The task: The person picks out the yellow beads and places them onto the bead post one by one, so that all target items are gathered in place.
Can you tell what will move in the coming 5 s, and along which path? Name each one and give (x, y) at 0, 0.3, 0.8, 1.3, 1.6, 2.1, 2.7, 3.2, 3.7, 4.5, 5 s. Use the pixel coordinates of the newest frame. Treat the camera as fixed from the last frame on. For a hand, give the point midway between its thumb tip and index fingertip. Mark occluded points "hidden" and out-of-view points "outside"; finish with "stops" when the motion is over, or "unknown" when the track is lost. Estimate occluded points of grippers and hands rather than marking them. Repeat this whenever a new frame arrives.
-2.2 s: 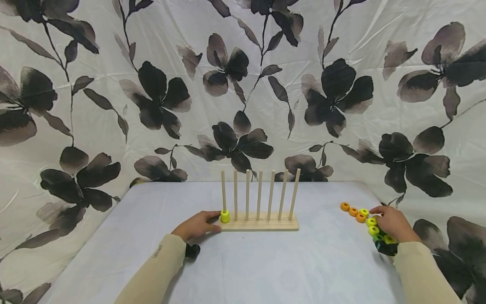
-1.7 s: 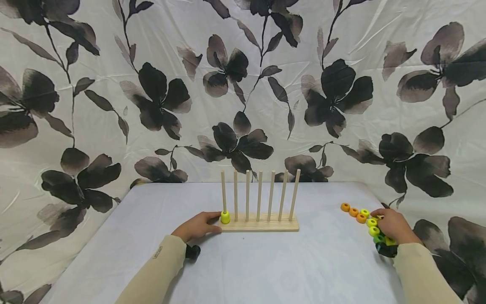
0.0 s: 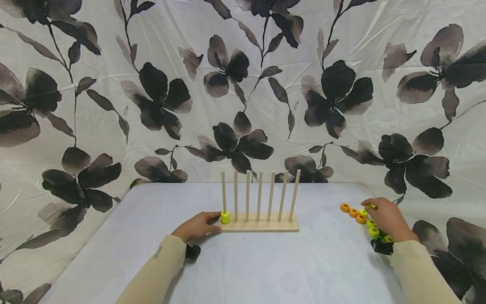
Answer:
yellow bead: (371, 207) (366, 204) (357, 200) (349, 198) (343, 196) (333, 190) (318, 183) (306, 176) (291, 172) (270, 165) (259, 163)
right hand: (354, 207) (348, 204) (342, 200) (337, 197) (331, 195) (322, 189) (308, 182) (296, 175) (282, 172) (260, 165) (250, 163)

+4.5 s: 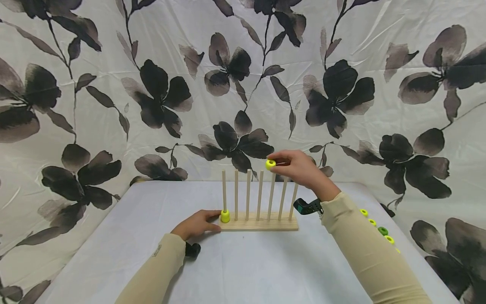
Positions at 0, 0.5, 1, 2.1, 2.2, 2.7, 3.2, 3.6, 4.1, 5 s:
yellow bead: (271, 164) (260, 162) (248, 161) (228, 164) (227, 164) (224, 167) (223, 169) (223, 170) (224, 210) (224, 210)
right hand: (261, 164) (251, 162) (240, 161) (220, 164) (219, 165) (216, 167) (215, 169) (215, 170) (216, 169) (235, 162)

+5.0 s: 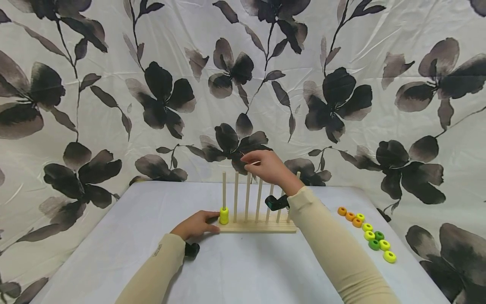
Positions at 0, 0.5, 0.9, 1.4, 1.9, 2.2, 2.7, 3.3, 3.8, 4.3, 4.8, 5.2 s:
right hand: (237, 164) (258, 158) (272, 156) (288, 156) (307, 162) (316, 167) (325, 175) (332, 189) (341, 202) (348, 212) (353, 220) (355, 225)

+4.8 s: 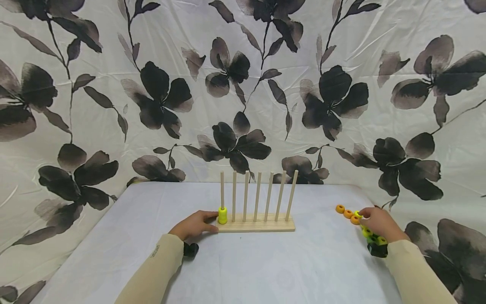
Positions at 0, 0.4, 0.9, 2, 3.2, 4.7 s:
yellow bead: (364, 223) (364, 222) (363, 221) (366, 219) (353, 212) (332, 205)
right hand: (351, 218) (353, 222) (355, 223) (356, 219) (339, 211) (319, 203)

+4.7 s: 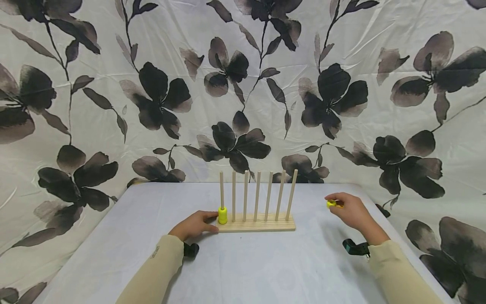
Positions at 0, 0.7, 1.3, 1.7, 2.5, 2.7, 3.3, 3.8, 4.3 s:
yellow bead: (332, 203) (314, 200) (302, 195) (291, 191) (269, 187) (265, 185) (251, 177) (241, 173) (234, 169)
right hand: (319, 202) (303, 199) (291, 195) (281, 191) (259, 188) (254, 185) (242, 178) (233, 173) (225, 170)

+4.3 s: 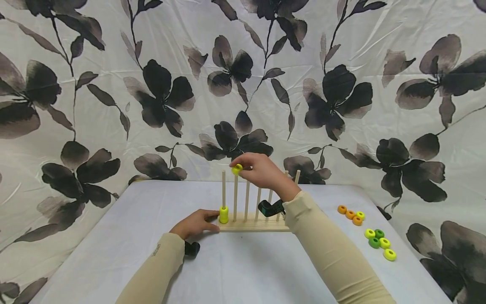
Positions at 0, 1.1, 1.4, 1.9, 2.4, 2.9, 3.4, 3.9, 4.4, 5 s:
yellow bead: (237, 169) (227, 165) (225, 166) (224, 169) (223, 170) (223, 173) (224, 174) (224, 205) stops
right hand: (228, 169) (218, 165) (217, 165) (215, 169) (215, 170) (216, 172) (215, 173) (216, 171) (218, 170) (237, 164)

